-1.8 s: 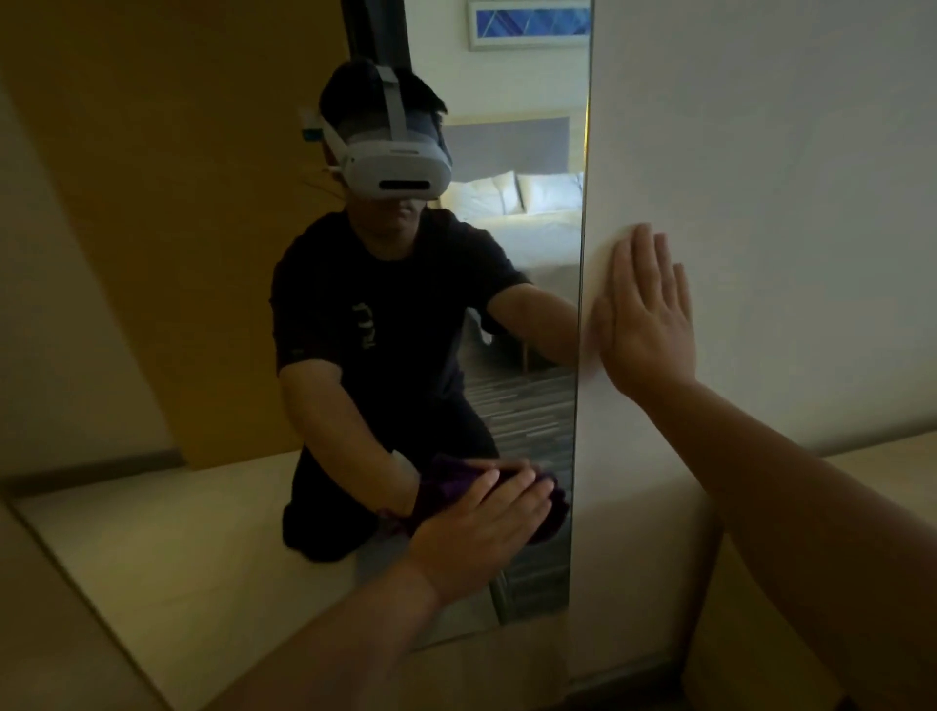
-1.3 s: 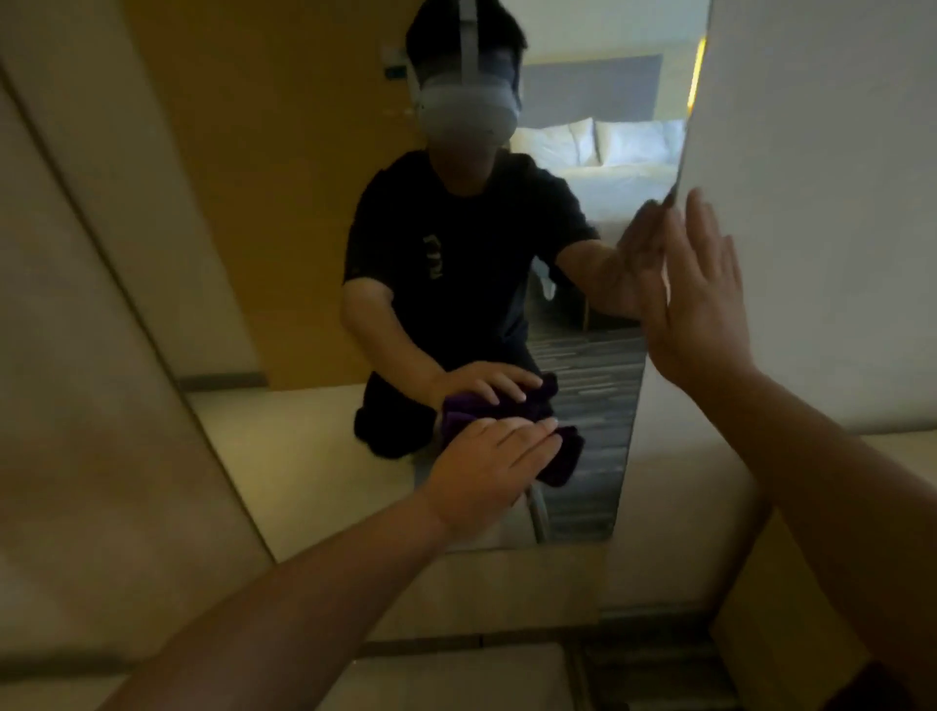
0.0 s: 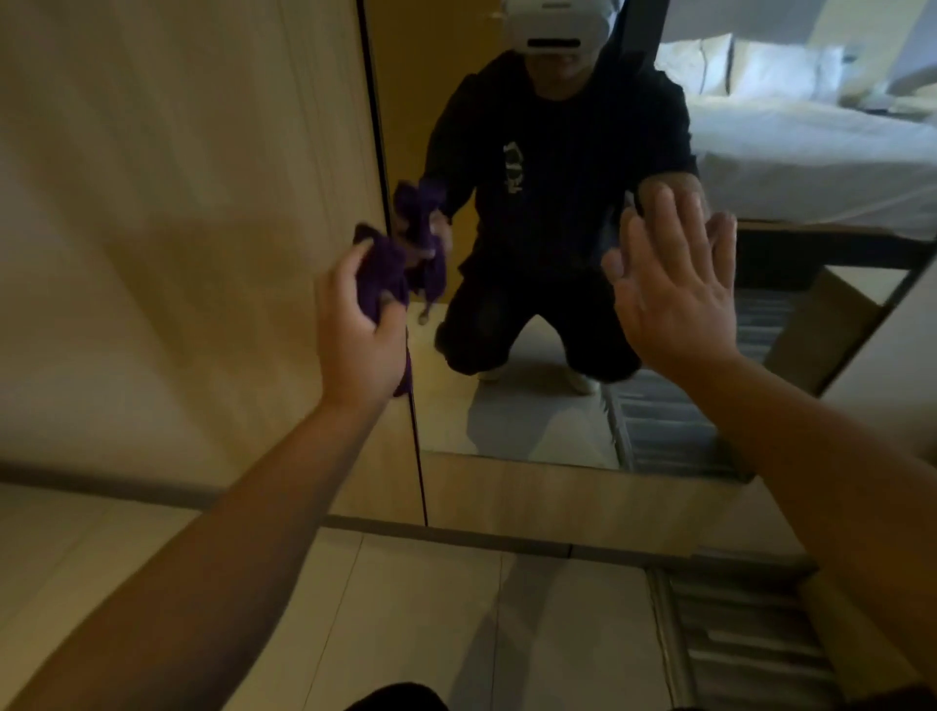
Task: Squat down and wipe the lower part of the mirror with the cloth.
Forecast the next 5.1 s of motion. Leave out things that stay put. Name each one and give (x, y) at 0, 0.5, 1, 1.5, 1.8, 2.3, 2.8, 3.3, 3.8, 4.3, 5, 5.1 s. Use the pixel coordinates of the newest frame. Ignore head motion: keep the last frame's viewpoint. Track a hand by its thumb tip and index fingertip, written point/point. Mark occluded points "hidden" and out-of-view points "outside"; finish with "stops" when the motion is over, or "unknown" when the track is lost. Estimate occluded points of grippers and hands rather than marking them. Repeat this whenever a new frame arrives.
purple cloth: (382, 293) (455, 248) (444, 436) (495, 304) (512, 311) (500, 460) (587, 273) (586, 445) (583, 395) (675, 347) (646, 440) (680, 404)
left hand: (386, 289)/(366, 242) (490, 281)/(508, 245) (468, 449)/(486, 446) (525, 311)/(543, 288) (554, 331)/(581, 316) (518, 485)/(541, 478) (620, 286)/(637, 272) (615, 494)/(641, 497) (610, 408)/(632, 404) (716, 371)/(741, 362) (667, 456)/(693, 455) (709, 418)/(732, 412)
right hand: (629, 269)/(639, 208) (615, 270)/(645, 206) (624, 267)/(654, 211) (620, 270)/(645, 209) (655, 351)/(667, 300) (636, 379)/(656, 337) (677, 390)/(691, 338) (706, 380)/(737, 337) (715, 391)/(737, 340) (772, 396)/(799, 349) (790, 400)/(802, 352) (820, 395)/(833, 348)

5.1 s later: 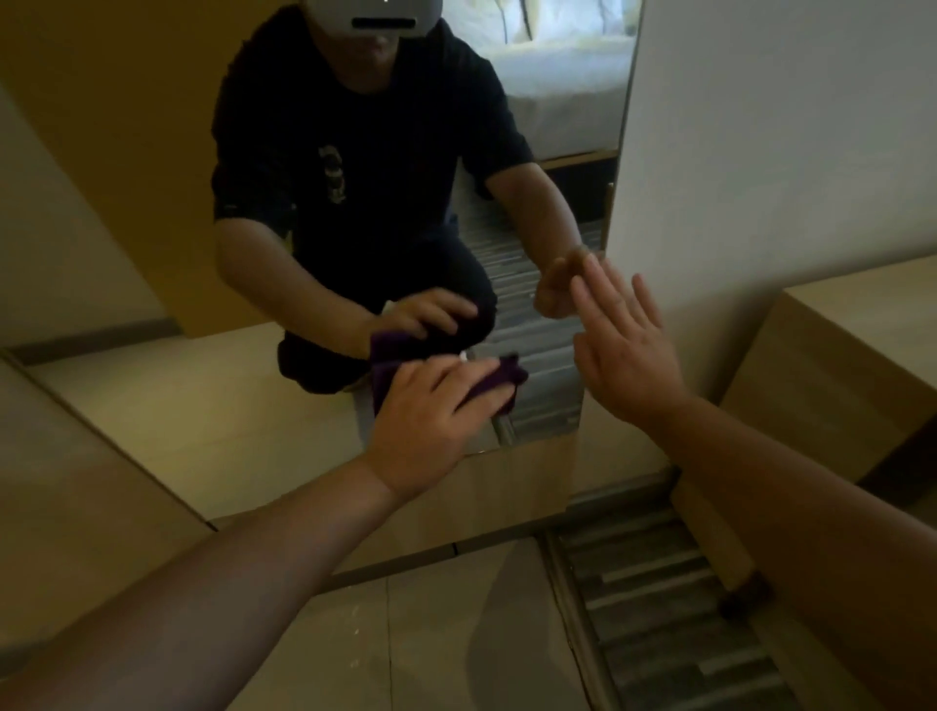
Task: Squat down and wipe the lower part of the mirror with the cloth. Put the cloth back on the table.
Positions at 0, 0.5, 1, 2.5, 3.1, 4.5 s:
purple cloth: (444, 383) (528, 252) (523, 435) hidden hidden outside
left hand: (477, 388)/(500, 373) (576, 267)/(601, 243) (546, 453)/(570, 438) unknown
right hand: (580, 327)/(578, 272) (620, 288)/(638, 233) (627, 286)/(642, 235) unknown

